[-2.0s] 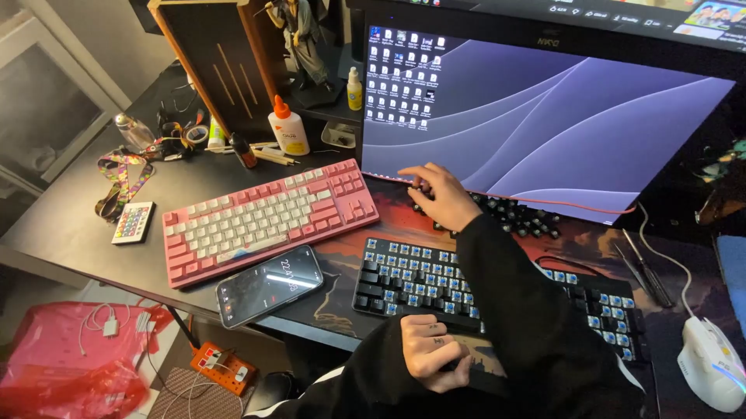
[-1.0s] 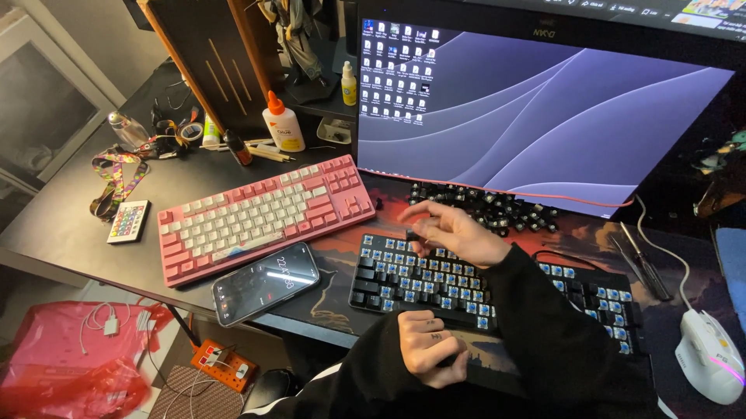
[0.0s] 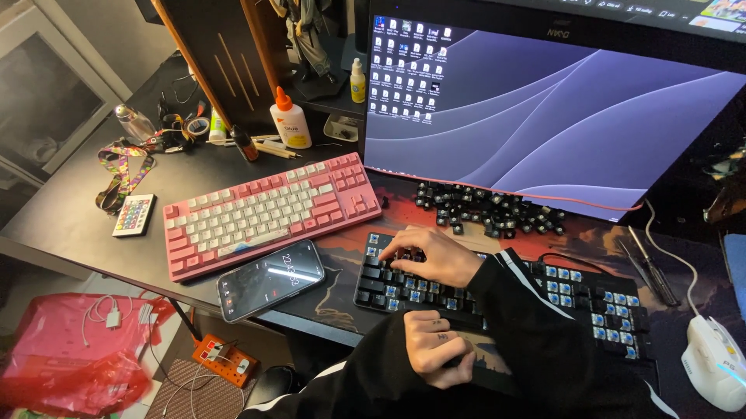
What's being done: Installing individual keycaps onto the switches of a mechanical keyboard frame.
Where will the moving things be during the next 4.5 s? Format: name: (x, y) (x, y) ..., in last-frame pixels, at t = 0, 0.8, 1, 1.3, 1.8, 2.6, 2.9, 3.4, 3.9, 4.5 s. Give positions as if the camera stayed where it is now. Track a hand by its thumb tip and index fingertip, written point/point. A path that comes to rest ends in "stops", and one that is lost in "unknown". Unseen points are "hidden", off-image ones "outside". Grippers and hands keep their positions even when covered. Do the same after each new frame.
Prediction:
black keycap: (385, 201) (385, 201) (385, 201) (385, 201) (389, 203) (412, 222) (416, 220) (561, 285) (564, 297) (564, 294)
right hand: (391, 267)/(381, 261) (381, 258)/(385, 254) (381, 261)/(387, 258) (381, 260)/(388, 247) (384, 210)/(382, 194) (425, 218)/(405, 193) (409, 226)/(409, 219) (563, 293)/(554, 281) (561, 307)/(556, 297) (557, 306)/(558, 299)

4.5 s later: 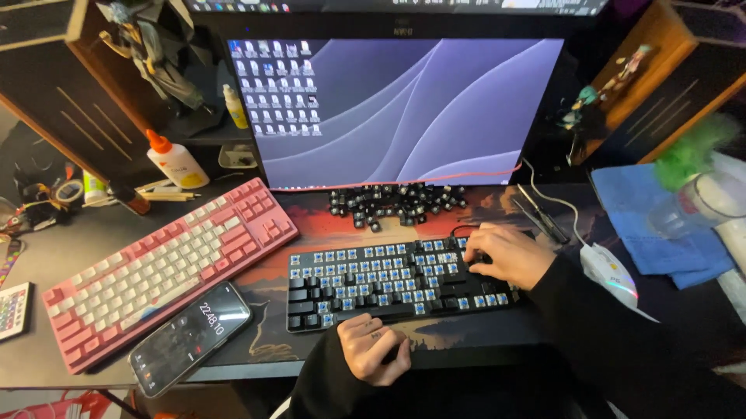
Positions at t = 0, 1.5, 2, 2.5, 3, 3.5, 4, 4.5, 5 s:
black keycap: hidden (414, 221) (401, 252) (453, 247) (492, 257) (530, 254) (526, 256) hidden hidden
left hand: (409, 338)/(385, 354) (402, 332)/(385, 350) (404, 333)/(389, 347) (406, 337)/(393, 344) (405, 335)/(398, 342) (405, 331)/(398, 338) (408, 332)/(397, 342) (405, 330)/(394, 343) (401, 330)/(390, 345)
right hand: (473, 271)/(472, 264) (415, 232)/(406, 221) (401, 261)/(383, 239) (454, 255)/(444, 231) (493, 267)/(485, 250) (536, 261)/(525, 250) (528, 265)/(527, 259) (443, 205)/(438, 187) (417, 201)/(412, 198)

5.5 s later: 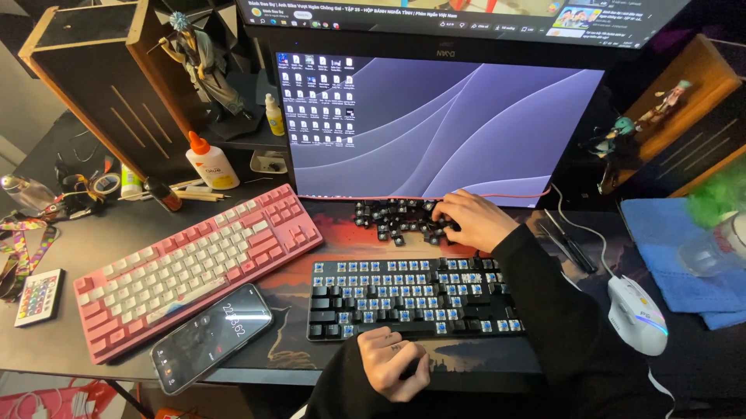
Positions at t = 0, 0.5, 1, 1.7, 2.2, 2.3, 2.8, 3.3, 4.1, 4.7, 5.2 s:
black keycap: hidden hidden hidden hidden hidden (421, 209) (424, 207) (416, 235) (439, 293) (437, 291) (433, 297)
right hand: (448, 226)/(437, 221) (431, 221)/(420, 212) (429, 205)/(415, 188) (418, 212)/(396, 194) (431, 212)/(413, 196) (427, 212)/(416, 202) (424, 212)/(421, 205) (416, 240)/(416, 231) (442, 299)/(438, 294) (436, 297)/(442, 290) (435, 307)/(439, 296)

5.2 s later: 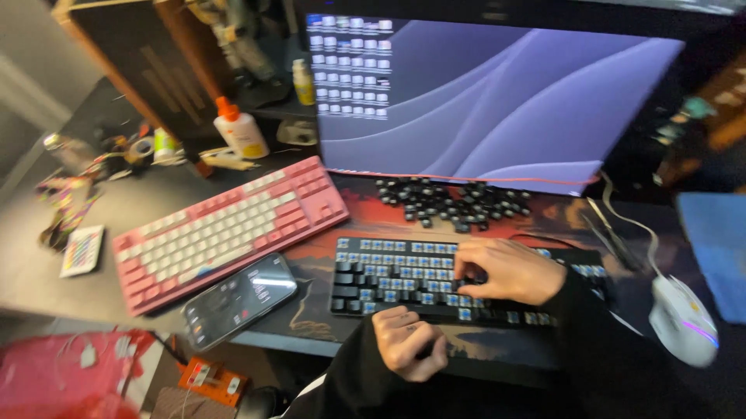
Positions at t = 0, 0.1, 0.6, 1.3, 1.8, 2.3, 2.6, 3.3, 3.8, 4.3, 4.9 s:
black keycap: hidden hidden hidden hidden hidden (435, 196) (436, 196) (455, 222) (536, 261) stops
right hand: (459, 293)/(464, 282) (458, 292)/(459, 281) (447, 292)/(456, 285) (446, 279)/(452, 281) (438, 209)/(443, 195) (432, 200)/(435, 191) (437, 204)/(432, 188) (454, 234)/(447, 214) (537, 267)/(537, 261) (537, 263)/(538, 260) (532, 266)/(541, 268)

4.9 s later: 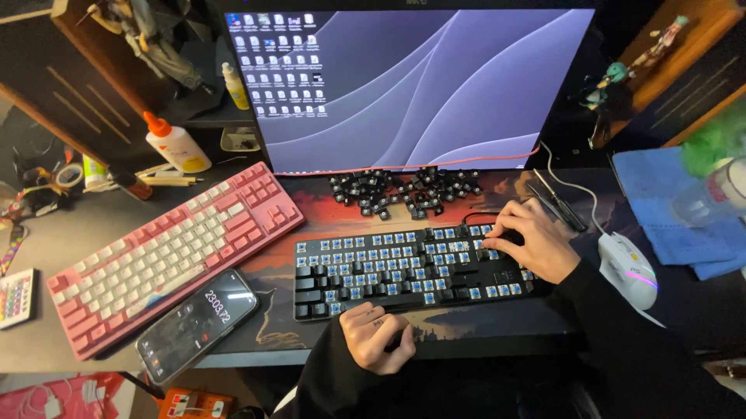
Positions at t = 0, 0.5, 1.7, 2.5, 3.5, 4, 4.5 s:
black keycap: hidden (436, 201) (521, 236) (546, 250) (538, 237) (531, 255) (525, 266)
right hand: (486, 243)/(495, 244) (427, 211)/(444, 195) (526, 240)/(521, 234) (549, 260)/(542, 250) (539, 240)/(534, 236) (527, 266)/(538, 250) (527, 277)/(525, 258)

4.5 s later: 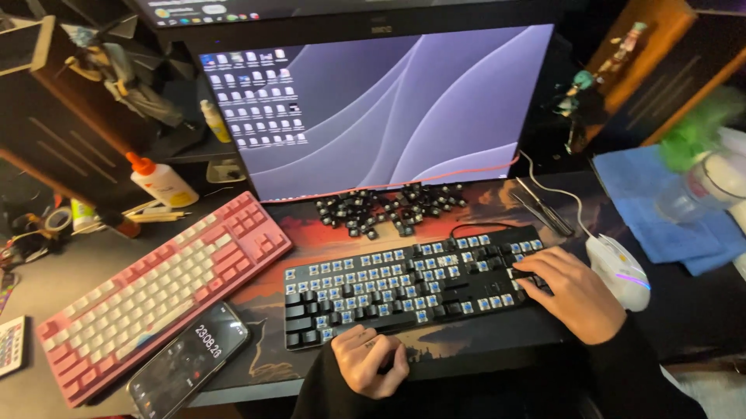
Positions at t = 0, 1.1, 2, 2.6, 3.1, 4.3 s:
right hand: (520, 284)/(516, 266) (522, 284)/(517, 269) (456, 228)/(456, 223) (469, 252)/(458, 233) (458, 228)/(449, 216) (454, 193)/(445, 202)

